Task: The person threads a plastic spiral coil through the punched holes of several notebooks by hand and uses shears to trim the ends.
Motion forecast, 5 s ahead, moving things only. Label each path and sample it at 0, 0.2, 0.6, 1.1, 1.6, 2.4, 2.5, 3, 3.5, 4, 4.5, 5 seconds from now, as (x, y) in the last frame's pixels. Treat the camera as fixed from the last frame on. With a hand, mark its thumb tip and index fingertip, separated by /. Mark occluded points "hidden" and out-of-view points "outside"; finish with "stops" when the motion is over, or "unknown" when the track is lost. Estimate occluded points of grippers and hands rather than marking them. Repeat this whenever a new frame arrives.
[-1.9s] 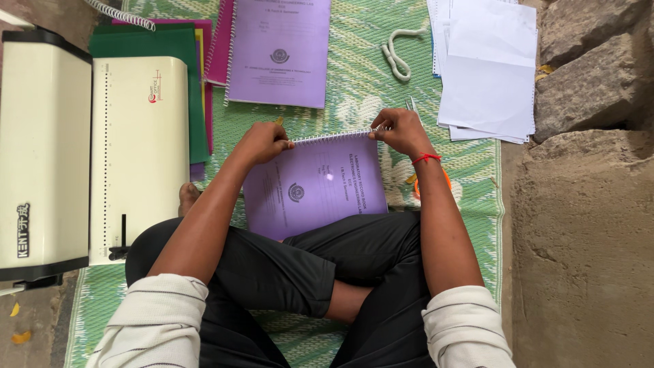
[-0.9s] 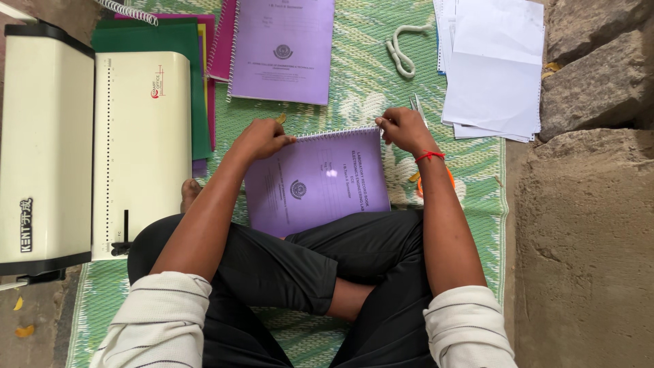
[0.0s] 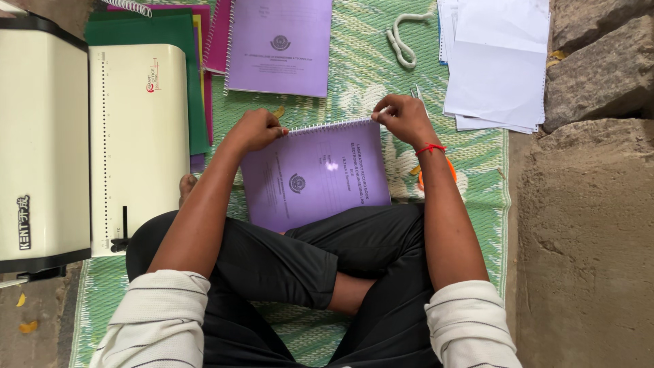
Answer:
right hand: (377, 116)/(378, 113) (379, 119)/(382, 127) (375, 129)/(375, 121) (423, 118)/(428, 108) (426, 109)/(432, 115) (455, 73)/(462, 58) (420, 90)/(425, 71) (377, 131)/(376, 126) (378, 131)/(375, 122) (384, 122)/(387, 133) (384, 133)/(385, 121) (384, 123)/(388, 135)

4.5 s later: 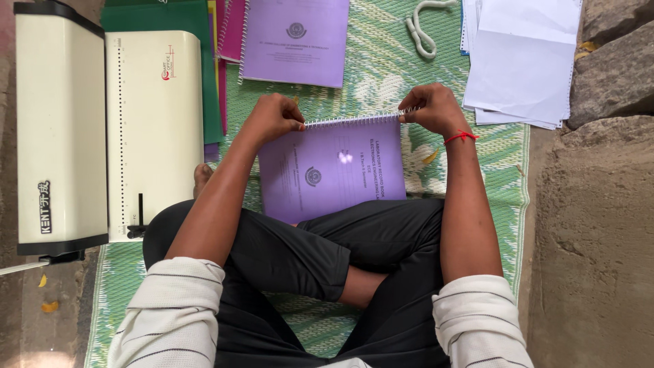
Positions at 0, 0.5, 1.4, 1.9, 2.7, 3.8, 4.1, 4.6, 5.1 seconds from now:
left hand: (300, 127)/(301, 119) (307, 127)/(295, 124) (302, 125)/(296, 124) (301, 133)/(300, 120) (304, 137)/(289, 129) stops
right hand: (401, 120)/(402, 108) (401, 109)/(405, 122) (406, 112)/(408, 105) (408, 106)/(402, 102) (407, 105)/(412, 117) (401, 111)/(406, 122) (406, 119)/(406, 113) (399, 112)/(405, 114) (404, 103)/(418, 129)

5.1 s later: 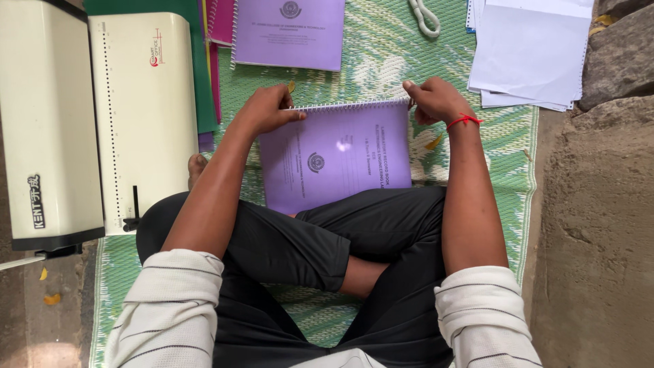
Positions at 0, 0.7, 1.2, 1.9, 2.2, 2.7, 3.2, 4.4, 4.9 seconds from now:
left hand: (303, 118)/(285, 109) (299, 114)/(293, 113) (292, 116)/(296, 104) (286, 120)/(287, 107) (298, 117)/(292, 109) (288, 104)/(293, 98) (292, 115)/(304, 108) (298, 130)/(300, 118) (295, 127)/(297, 109)
right hand: (404, 84)/(419, 113) (405, 110)/(396, 110) (396, 121)/(382, 109) (379, 110)/(373, 105) (383, 122)/(379, 122) (370, 123)/(368, 119) (381, 120)/(372, 114) (361, 125)/(359, 115) (360, 128)/(355, 115)

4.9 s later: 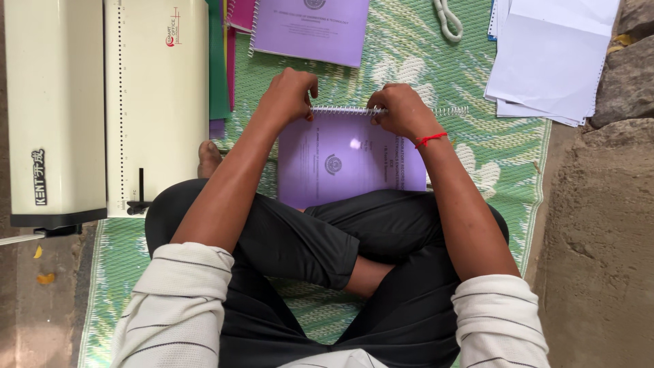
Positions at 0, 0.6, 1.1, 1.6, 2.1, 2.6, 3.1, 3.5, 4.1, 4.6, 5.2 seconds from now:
left hand: (307, 116)/(310, 97) (311, 114)/(303, 106) (310, 119)/(302, 106) (310, 112)/(317, 105) (307, 103)/(319, 98) (314, 107)/(318, 109) (327, 115)/(337, 109) (312, 117)/(327, 112) (300, 107)/(318, 103) (294, 100)/(308, 97) (303, 97)/(300, 93)
right hand: (374, 122)/(370, 108) (359, 119)/(362, 108) (359, 114)/(361, 110) (360, 122)/(364, 112) (374, 115)/(368, 111) (375, 119)/(370, 118) (369, 119)/(363, 115) (364, 121)/(356, 116) (357, 113)/(358, 114) (356, 106)/(356, 106) (356, 105)/(356, 98)

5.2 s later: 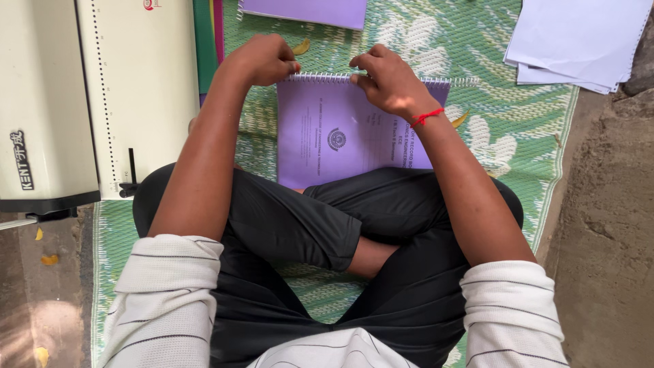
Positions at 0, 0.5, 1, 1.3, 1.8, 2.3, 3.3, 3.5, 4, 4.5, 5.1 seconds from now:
purple spiral-bound notebook: (359, 133) (362, 130) (362, 127) (363, 128) (364, 126) (365, 126) (369, 123) (371, 123) (369, 120) (360, 120) (352, 124)
left hand: (298, 68)/(295, 63) (296, 59)/(290, 61) (287, 69)/(295, 60) (297, 58)/(293, 57) (293, 59)/(292, 57) (299, 61)/(300, 48) (296, 64)/(300, 50) (296, 64)/(301, 49) (294, 64)/(297, 49) (287, 61)/(296, 43) (281, 56)/(293, 40)
right hand: (356, 77)/(357, 68) (355, 90)/(359, 70) (354, 81)/(358, 70) (363, 75)/(357, 74) (364, 75)/(356, 71) (355, 72)/(355, 72) (357, 68)/(356, 69) (355, 74)/(359, 67) (366, 61)/(370, 68) (359, 71)/(362, 58) (384, 90)/(389, 68)

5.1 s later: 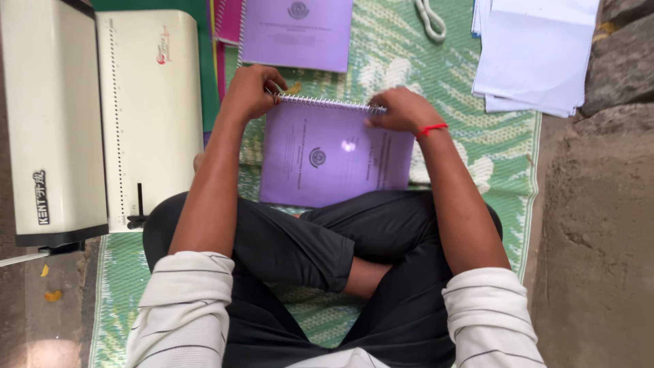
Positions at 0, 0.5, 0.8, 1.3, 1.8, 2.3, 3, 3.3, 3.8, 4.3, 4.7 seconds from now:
purple spiral-bound notebook: (338, 152) (364, 44) outside outside outside outside outside outside outside outside outside
purple spiral-bound notebook: (296, 31) (296, 31) (296, 31) (296, 31) outside outside outside outside outside outside outside
left hand: (272, 98)/(283, 84) (255, 30)/(222, 5) (280, 51)/(248, 18) (287, 61)/(255, 21) (264, 54)/(252, 33) (282, 57)/(247, 9) (262, 58)/(229, 23) (264, 58)/(233, 11) (263, 44)/(248, 39) (257, 36)/(251, 19) (280, 41)/(263, 18)
right hand: (365, 122)/(368, 103) (442, 57)/(437, 45) outside (417, 55)/(435, 26) (412, 44)/(435, 6) (407, 56)/(429, 24) (407, 53)/(430, 27) (403, 59)/(428, 20) (412, 51)/(425, 45) (440, 32)/(450, 23) (471, 9)/outside

